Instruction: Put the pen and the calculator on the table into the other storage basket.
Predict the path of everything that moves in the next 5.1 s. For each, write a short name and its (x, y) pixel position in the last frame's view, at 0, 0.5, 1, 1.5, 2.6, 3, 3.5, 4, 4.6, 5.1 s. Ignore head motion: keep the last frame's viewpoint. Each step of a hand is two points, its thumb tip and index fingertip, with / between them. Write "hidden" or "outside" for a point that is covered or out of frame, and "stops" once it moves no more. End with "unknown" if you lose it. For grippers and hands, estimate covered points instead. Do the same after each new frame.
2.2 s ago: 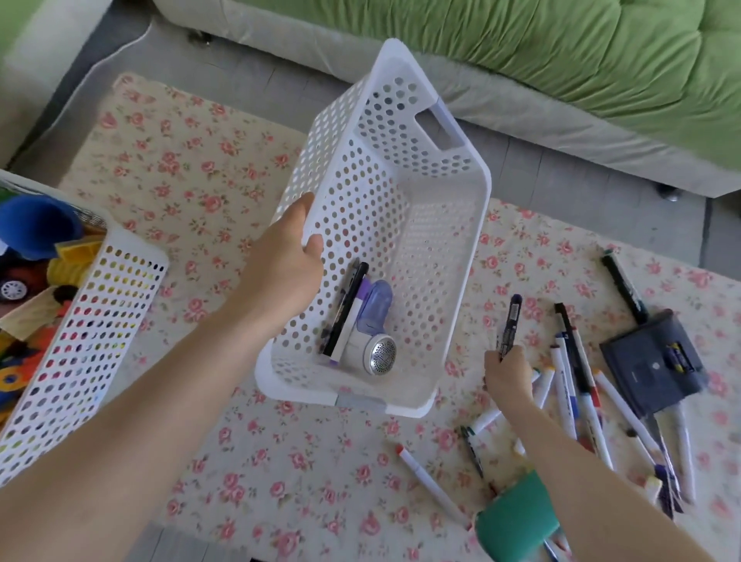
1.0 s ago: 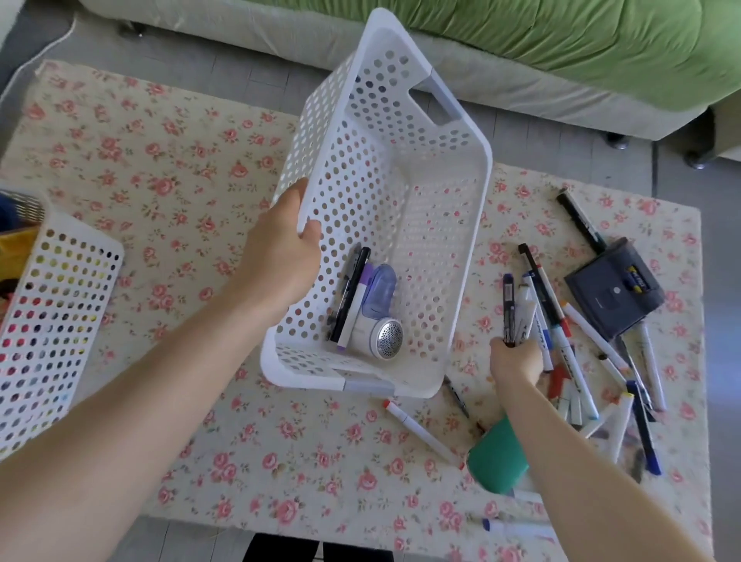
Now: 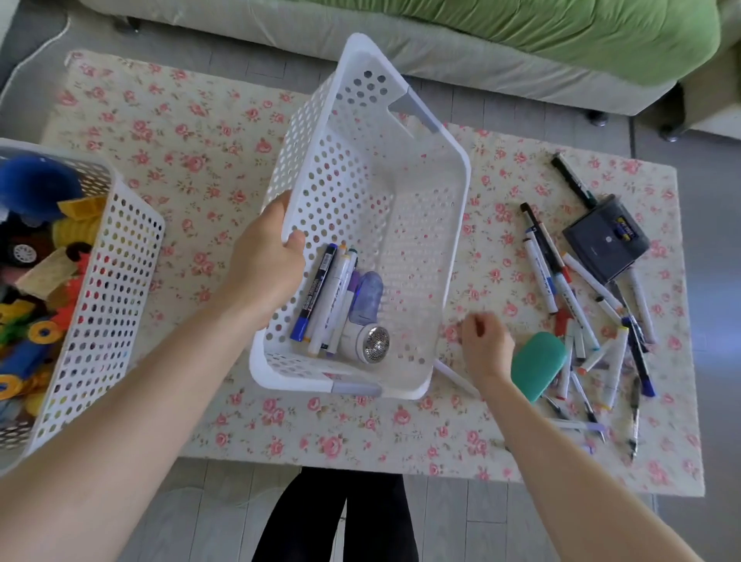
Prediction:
white perforated storage basket: (365, 226) (355, 226) (377, 213) (430, 208) (496, 149) (492, 145) (492, 145) (511, 167) (536, 191) (542, 188)
white marker with red ends: (456, 378) (461, 323) (492, 301) (381, 281) (447, 255) stops
bunch of black and white markers: (541, 255) (541, 255) (541, 255) (541, 255) (532, 243) (535, 238) (530, 248) (530, 228) (508, 240) (508, 240)
left hand: (296, 222)/(299, 194) (288, 222)/(295, 189) (317, 210)/(321, 179) (362, 204)/(357, 179) (448, 150)/(450, 121) (446, 146)/(438, 117) (447, 144)/(439, 113) (467, 167)/(455, 139) (487, 185)/(478, 169) (497, 184)/(494, 162)
right hand: (470, 315)/(465, 321) (461, 337)/(473, 340) (485, 314)/(487, 311) (374, 259)/(380, 262) (530, 273)/(538, 268) (538, 251)/(547, 249) (529, 259)/(540, 262) (516, 241)/(533, 245) (560, 255)/(559, 254) (560, 311)/(563, 319)

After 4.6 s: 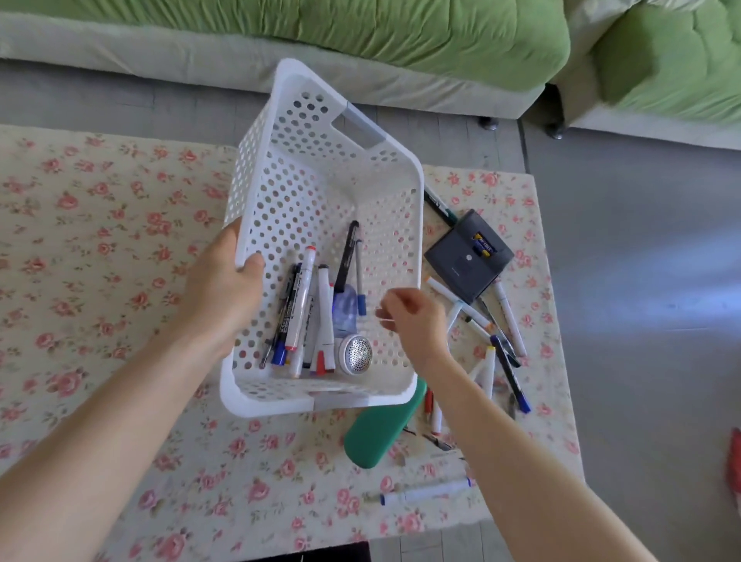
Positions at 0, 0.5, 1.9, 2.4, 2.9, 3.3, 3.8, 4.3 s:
white perforated storage basket: (324, 241) (339, 234) (343, 243) (327, 246) (303, 246) (291, 245) (288, 243) (283, 246)
bunch of black and white markers: (342, 290) (342, 290) (342, 290) (342, 290) (342, 290) (342, 236) (337, 234) (324, 208)
bunch of white markers and red pen: (440, 382) (437, 357) (430, 361) (387, 289) (205, 449) stops
left hand: (255, 245)/(255, 223) (276, 240)/(278, 212) (279, 243)/(275, 210) (258, 247)/(252, 214) (232, 257)/(225, 220) (221, 255)/(214, 225) (223, 256)/(218, 222) (214, 251)/(216, 227)
right hand: (389, 296)/(382, 297) (430, 338)/(436, 345) (422, 353)/(427, 357) (377, 283)/(381, 290) (313, 278)/(318, 294) (340, 249)/(348, 251) (340, 253)/(344, 248) (320, 221)/(320, 228)

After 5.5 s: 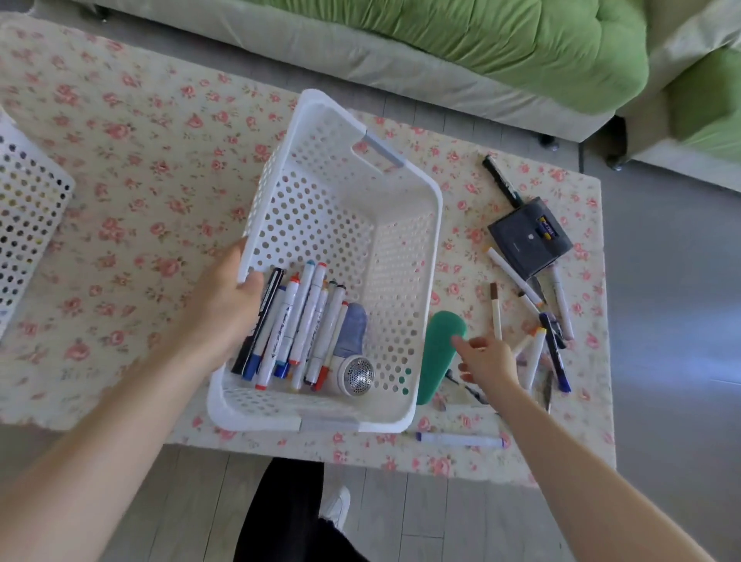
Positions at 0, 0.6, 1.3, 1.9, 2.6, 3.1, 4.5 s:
white perforated storage basket: (332, 267) (317, 288) (314, 287) (303, 281) (304, 281) (316, 336) (358, 315)
green cartoon pencil case: (439, 353) (450, 340) (369, 233) (329, 242) (448, 262) stops
pair of white and purple markers: (461, 438) (461, 438) (461, 438) (461, 438) (461, 438) (447, 430) (477, 384)
left hand: (255, 261)/(270, 241) (236, 290)/(244, 275) (243, 291)/(241, 261) (234, 292)/(230, 255) (229, 291)/(228, 255) (234, 347)/(236, 308) (288, 308)/(298, 270)
right hand: (453, 336)/(465, 348) (440, 340)/(454, 347) (356, 259)/(384, 248) (332, 262)/(337, 253) (383, 250)/(375, 248) (473, 424)/(466, 436) (464, 377)/(474, 376)

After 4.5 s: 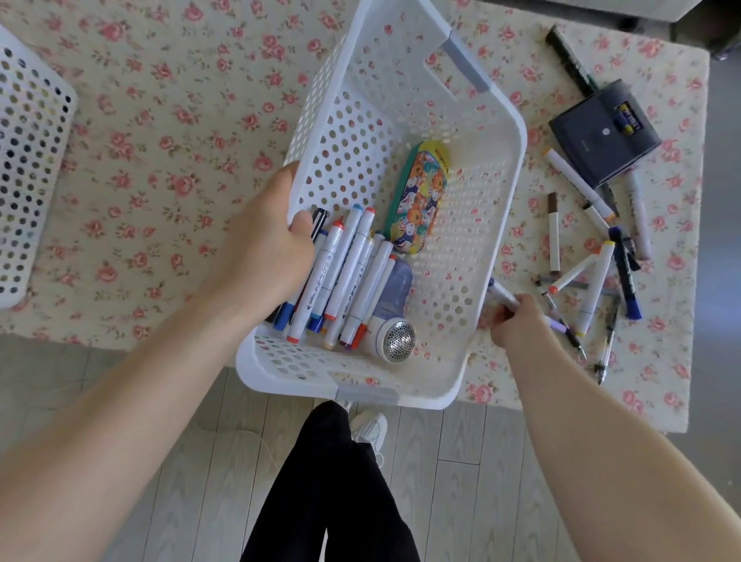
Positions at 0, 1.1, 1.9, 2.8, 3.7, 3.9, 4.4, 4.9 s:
white perforated storage basket: (386, 209) (456, 158) (505, 126) (509, 157) (494, 162) (480, 181) (485, 177) (489, 183)
pair of white and purple markers: (527, 311) (377, 244) stops
bunch of brown, orange and yellow capped markers: (575, 272) (575, 272) (577, 239) (584, 264) (487, 250) stops
bunch of thin pens and dark blue marker: (623, 278) (623, 278) (623, 278) (623, 278) (623, 278) (623, 278) (578, 297) (578, 272)
left hand: (300, 199)/(310, 154) (351, 153)/(370, 138) (413, 118)/(440, 94) (422, 149)/(452, 126) (398, 166)/(409, 139) (391, 179)/(402, 147) (398, 180)/(415, 147) (405, 178)/(424, 140)
right hand: (512, 301)/(525, 298) (536, 222)/(526, 220) (560, 231)/(567, 234) (553, 273)/(564, 286) (456, 246)/(463, 274) (586, 278)/(574, 282) (561, 310)/(565, 316) (561, 268)/(569, 277)

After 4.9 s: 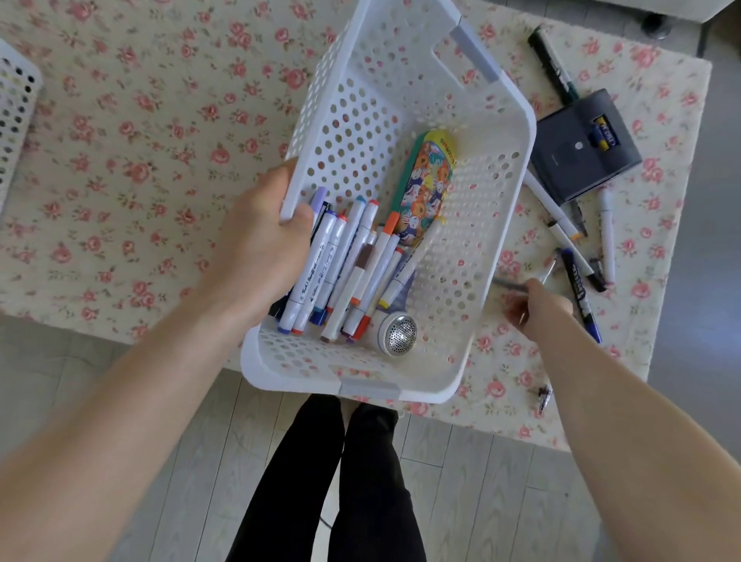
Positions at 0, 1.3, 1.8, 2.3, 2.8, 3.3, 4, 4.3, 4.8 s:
white perforated storage basket: (394, 203) (492, 221) (480, 187) (437, 127) (432, 77) (471, 60) (492, 82) (488, 81) (470, 94)
bunch of thin pens and dark blue marker: (538, 290) (559, 288) (522, 236) (394, 205) stops
bunch of white markers with orange and black tips: (573, 229) (573, 229) (573, 229) (573, 229) (552, 215) (546, 205) (589, 233) (575, 246) (600, 187)
left hand: (302, 192)/(325, 153) (392, 221)/(427, 192) (372, 207)/(383, 168) (323, 158)/(350, 133) (331, 102)/(353, 89) (370, 92)/(405, 54) (392, 102)/(432, 68) (389, 103)/(424, 75) (372, 114)/(386, 90)
right hand: (518, 284)/(525, 295) (557, 307)/(571, 302) (515, 261)/(525, 270) (436, 230)/(426, 243) (560, 210)/(554, 220) (554, 215)/(556, 216) (592, 235)/(607, 233) (569, 246)/(586, 242) (584, 188)/(605, 182)

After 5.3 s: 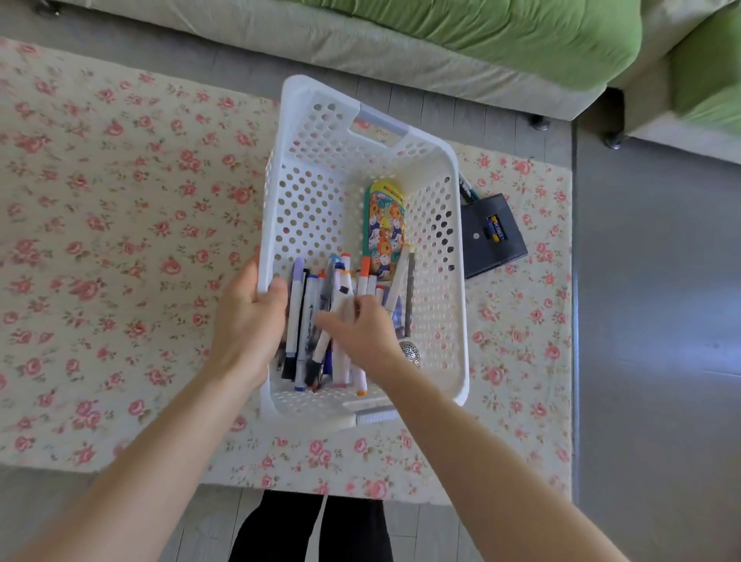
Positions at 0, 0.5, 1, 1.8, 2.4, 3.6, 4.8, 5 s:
white perforated storage basket: (362, 253) (363, 182) (371, 172) (361, 225) (345, 247) (325, 269) (324, 265) (321, 262)
black desk calculator: (492, 235) (492, 235) (486, 233) (462, 203) (331, 198) (316, 211) stops
bunch of white markers with orange and black tips: (338, 330) (327, 287) stops
pair of black and green markers: (468, 189) (468, 189) (468, 189) (468, 189) (468, 189) (449, 163) (457, 173) (421, 200)
left hand: (276, 272)/(276, 253) (285, 203)/(299, 185) (298, 193)/(316, 169) (285, 232)/(289, 216) (268, 257)/(249, 222) (222, 250)/(216, 271) (227, 250)/(225, 270) (235, 262)/(227, 257)
right hand: (316, 311)/(336, 319) (500, 248)/(491, 249) (485, 258)/(479, 266) (477, 232)/(470, 230) (344, 237)/(344, 228) (458, 181)/(457, 176) (444, 206)/(443, 205) (404, 233)/(405, 239)

